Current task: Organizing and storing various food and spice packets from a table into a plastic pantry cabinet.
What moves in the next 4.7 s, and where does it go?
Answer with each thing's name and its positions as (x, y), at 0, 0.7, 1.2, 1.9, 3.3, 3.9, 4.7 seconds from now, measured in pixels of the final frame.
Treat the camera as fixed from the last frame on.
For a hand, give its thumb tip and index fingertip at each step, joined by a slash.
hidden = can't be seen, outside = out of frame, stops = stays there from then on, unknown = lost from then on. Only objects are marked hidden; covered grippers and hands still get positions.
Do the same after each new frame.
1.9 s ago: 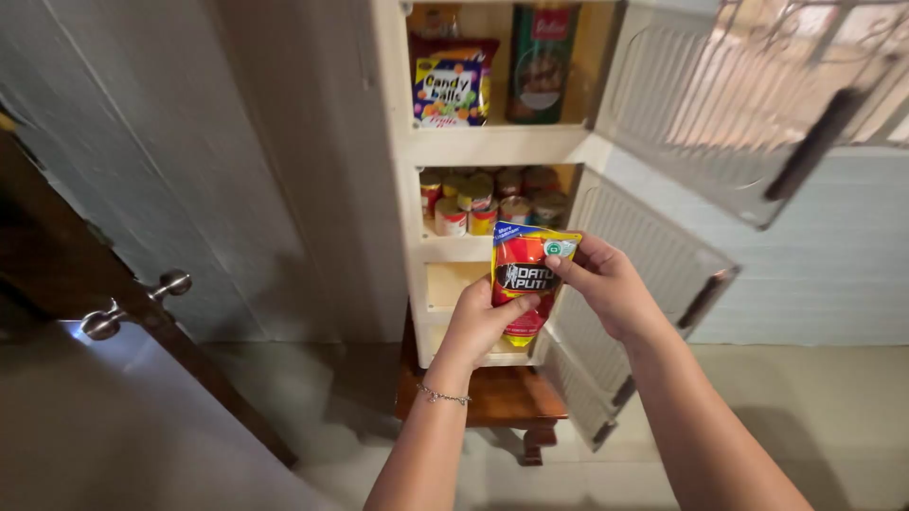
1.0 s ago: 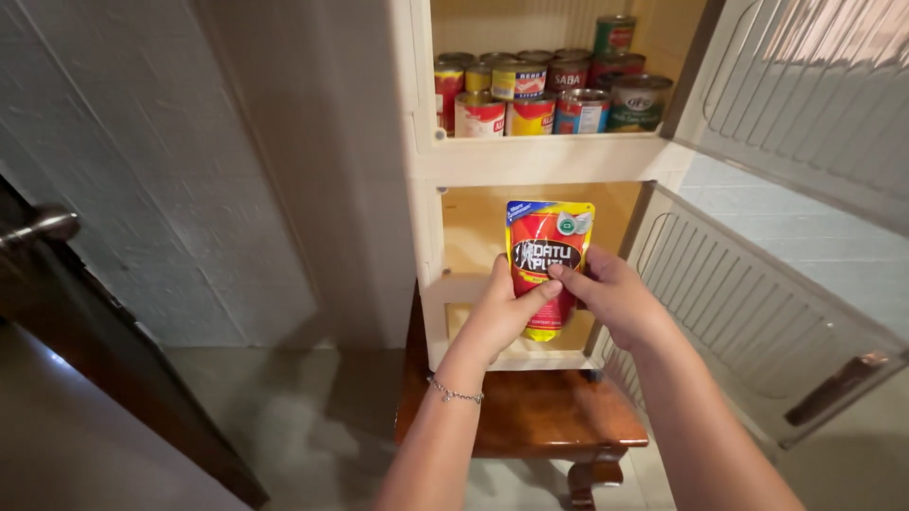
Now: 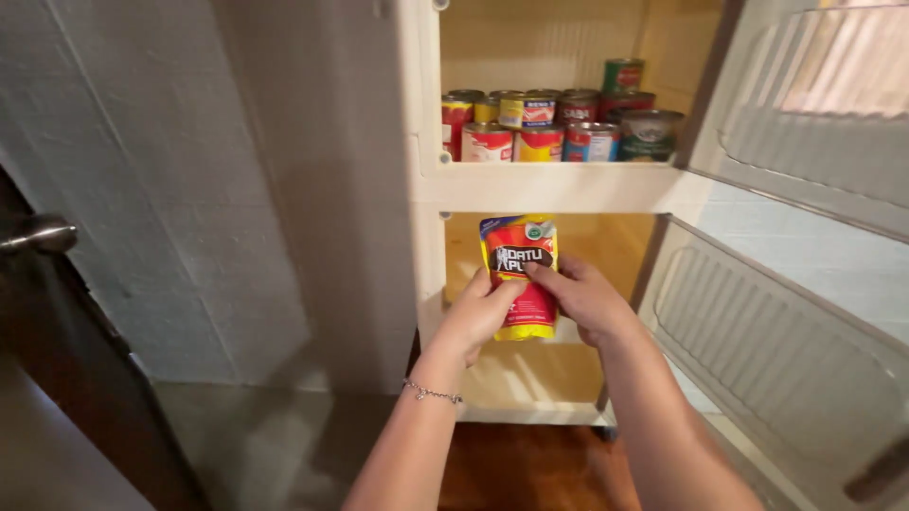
red Datu Puti pouch: (521, 274) (460, 250) (457, 235) (456, 222) (465, 221) stops
left hand: (518, 283)/(516, 269) (474, 263)/(430, 239) (472, 253)/(459, 237) (474, 251)/(447, 223) (486, 250)/(467, 222) (482, 262)/(461, 236) (485, 261)/(462, 239)
right hand: (532, 266)/(525, 265) (457, 232)/(460, 223) (447, 219)/(447, 214) (452, 220)/(451, 209) (461, 228)/(475, 210) (480, 212)/(484, 215) (471, 235)/(481, 228)

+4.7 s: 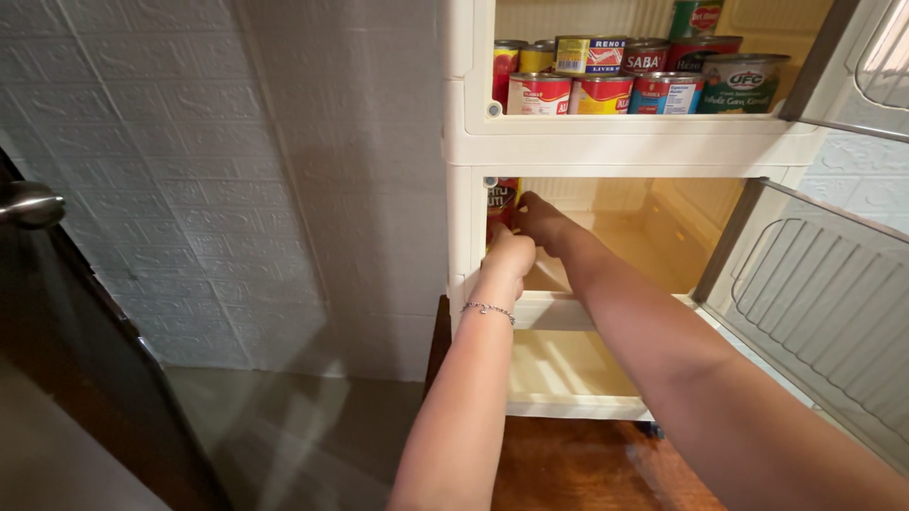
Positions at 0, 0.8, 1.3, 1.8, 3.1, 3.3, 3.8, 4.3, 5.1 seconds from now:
left hand: (523, 249)/(494, 221) (526, 249)/(506, 221) (524, 242)/(506, 214) (483, 223)/(472, 226) (494, 225)/(471, 224) (500, 228)/(485, 214) (505, 233)/(486, 208) (503, 228)/(490, 202) (507, 230)/(490, 200)
right hand: (505, 217)/(516, 209) (508, 218)/(512, 209) (506, 214)/(510, 207) (501, 195)/(498, 178) (506, 214)/(502, 202) (506, 213)/(501, 200) (505, 216)/(501, 199) (501, 215)/(499, 196) (501, 234)/(505, 199)

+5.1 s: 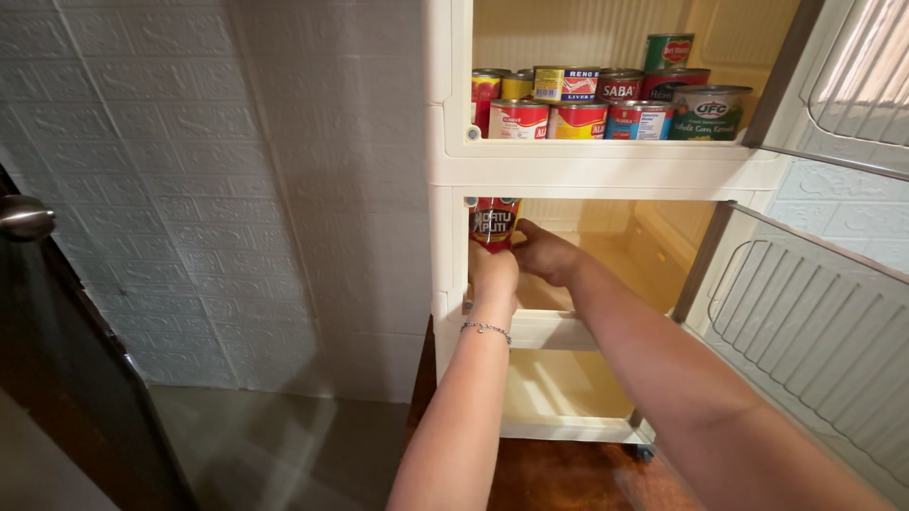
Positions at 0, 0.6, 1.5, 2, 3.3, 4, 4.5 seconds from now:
left hand: (505, 255)/(489, 226) (509, 263)/(489, 237) (515, 256)/(488, 231) (552, 274)/(507, 230) outside unknown
right hand: (499, 258)/(503, 226) (495, 255)/(509, 229) (502, 255)/(518, 223) (547, 276)/(566, 230) outside unknown

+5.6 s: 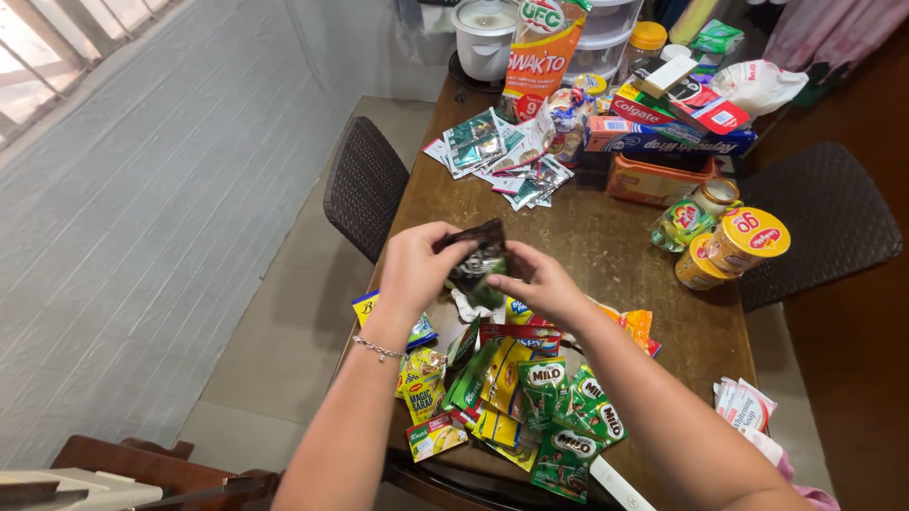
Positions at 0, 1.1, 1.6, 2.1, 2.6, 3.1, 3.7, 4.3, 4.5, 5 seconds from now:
dark Mama Sita's oyster sauce pouch: (479, 264) (468, 270) (461, 258) (468, 249) (451, 261) (389, 292) (198, 474) outside outside outside
yellow UFC ketchup pouch: (523, 311) (524, 308) (530, 285) (525, 284) (502, 274) (443, 297) (269, 471) outside outside outside
left hand: (469, 245)/(465, 242) (457, 238)/(468, 241) (456, 229)/(463, 237) (474, 235)/(500, 247) (475, 253)/(481, 248) (411, 323)/(390, 280) outside outside outside outside
right hand: (490, 280)/(486, 250) (526, 314)/(531, 307) (548, 253)/(546, 249) (515, 239)/(526, 217) (495, 283)/(495, 242) (436, 328)/(429, 300) (268, 498)/(260, 455) outside outside outside

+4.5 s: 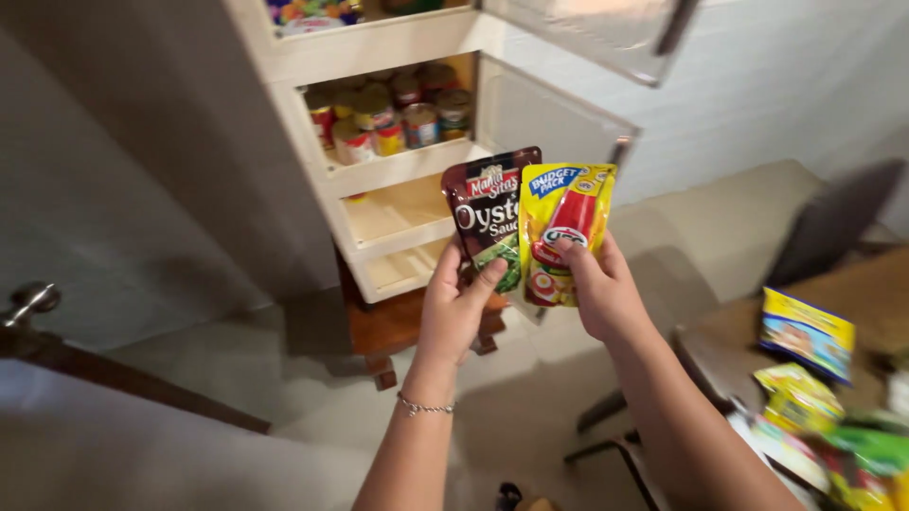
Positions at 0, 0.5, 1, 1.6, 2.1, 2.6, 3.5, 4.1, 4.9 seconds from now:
dark Mama Sita's oyster sauce pouch: (490, 221) (375, 201) (343, 220) (339, 216) (331, 214) (341, 192) (372, 146) (363, 136) (346, 125)
yellow UFC ketchup pouch: (565, 234) (461, 216) (420, 218) (396, 212) (382, 210) (379, 195) (399, 152) (387, 148) (379, 144)
left hand: (501, 260)/(492, 228) (432, 246)/(419, 214) (400, 238)/(389, 209) (388, 224)/(379, 207) (378, 218)/(371, 200) (379, 194)/(369, 182) (384, 147)/(378, 137) (376, 145)/(371, 135) (385, 148)/(356, 142)
right hand: (565, 243)/(564, 216) (481, 226)/(477, 202) (444, 219)/(442, 197) (418, 214)/(417, 199) (405, 209)/(406, 195) (399, 188)/(400, 178) (412, 143)/(416, 135) (399, 143)/(404, 132) (387, 146)/(394, 138)

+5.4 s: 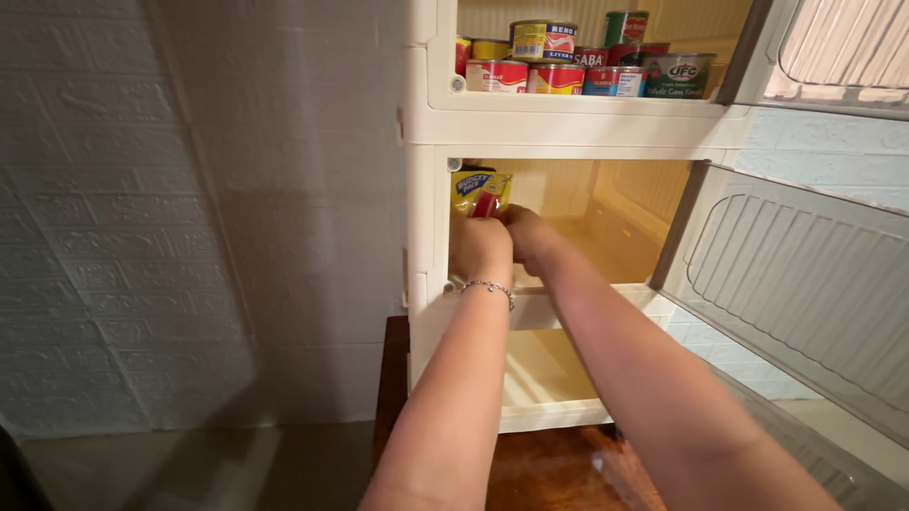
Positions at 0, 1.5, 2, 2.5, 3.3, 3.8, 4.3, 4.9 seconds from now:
yellow UFC ketchup pouch: (481, 207) (527, 202) (527, 202) (527, 202) (527, 202) (527, 202) hidden hidden
left hand: (486, 218)/(464, 219) (506, 198)/(461, 161) (583, 210)/(552, 150) (798, 191)/(693, 60) unknown
right hand: (485, 229)/(483, 220) (534, 215)/(539, 196) (607, 219)/(621, 176) (816, 151)/(789, 123) unknown

